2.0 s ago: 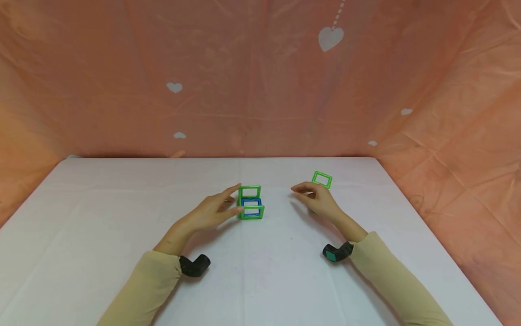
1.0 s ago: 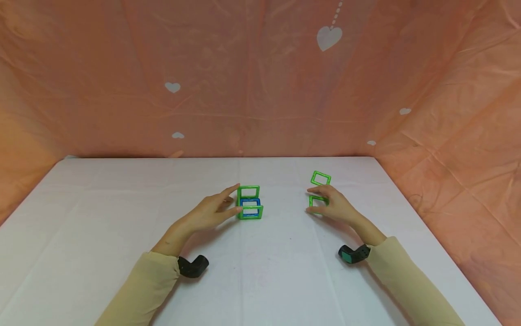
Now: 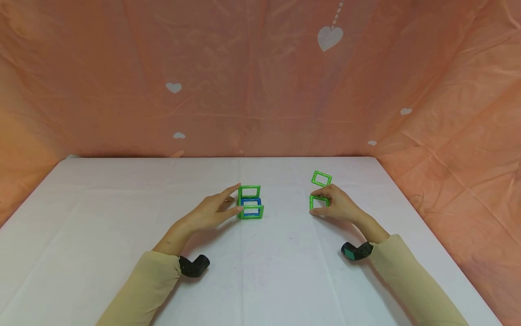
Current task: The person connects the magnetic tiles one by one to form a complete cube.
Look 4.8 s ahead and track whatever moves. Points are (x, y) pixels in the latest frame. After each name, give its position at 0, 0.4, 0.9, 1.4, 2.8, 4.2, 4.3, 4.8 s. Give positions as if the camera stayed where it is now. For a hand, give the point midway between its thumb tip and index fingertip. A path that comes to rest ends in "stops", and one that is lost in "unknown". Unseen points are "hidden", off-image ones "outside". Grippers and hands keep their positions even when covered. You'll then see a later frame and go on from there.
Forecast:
green square magnetic tile: (319, 204) (316, 202) (308, 199) (302, 198) (279, 197) (268, 199) stops
right hand: (309, 204) (306, 202) (298, 196) (293, 193) (274, 192) (265, 196) (264, 196) (261, 197)

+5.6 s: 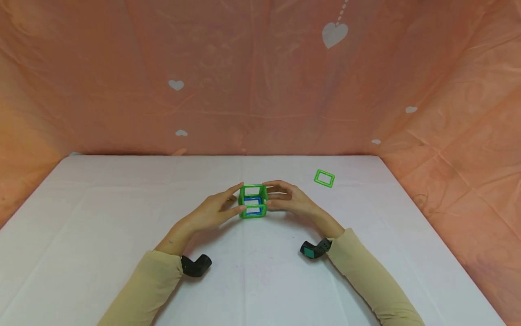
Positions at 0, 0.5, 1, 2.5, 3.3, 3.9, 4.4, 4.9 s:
green square magnetic tile: (324, 178) (324, 178) (324, 178) hidden (325, 177) (324, 179) (321, 179) (311, 179)
right hand: (261, 195) (261, 191) (263, 191) (303, 172) (317, 175) (323, 179) (320, 180) (309, 179)

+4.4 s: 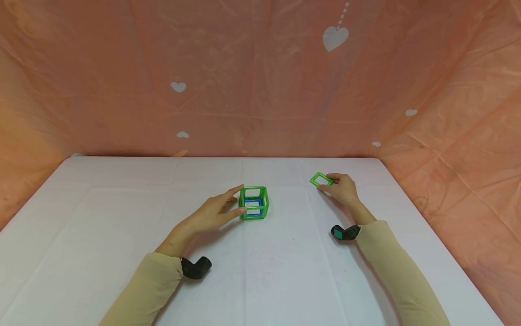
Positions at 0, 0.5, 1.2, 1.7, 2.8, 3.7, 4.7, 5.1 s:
green square magnetic tile: (322, 180) (311, 180) (298, 180) (290, 180) (273, 182) (260, 189) (255, 196) (254, 196)
right hand: (320, 181) (310, 181) (296, 181) (289, 180) (271, 184) (259, 190) (254, 197) (254, 199)

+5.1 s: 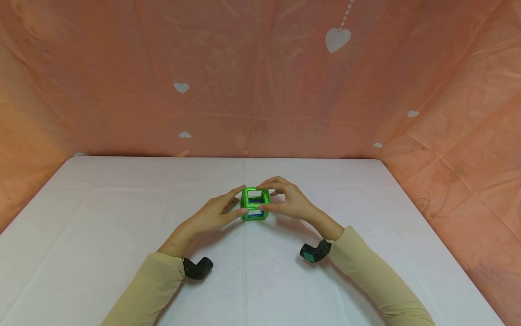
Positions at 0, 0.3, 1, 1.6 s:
right hand: (255, 199) (256, 199) (258, 198) (267, 195)

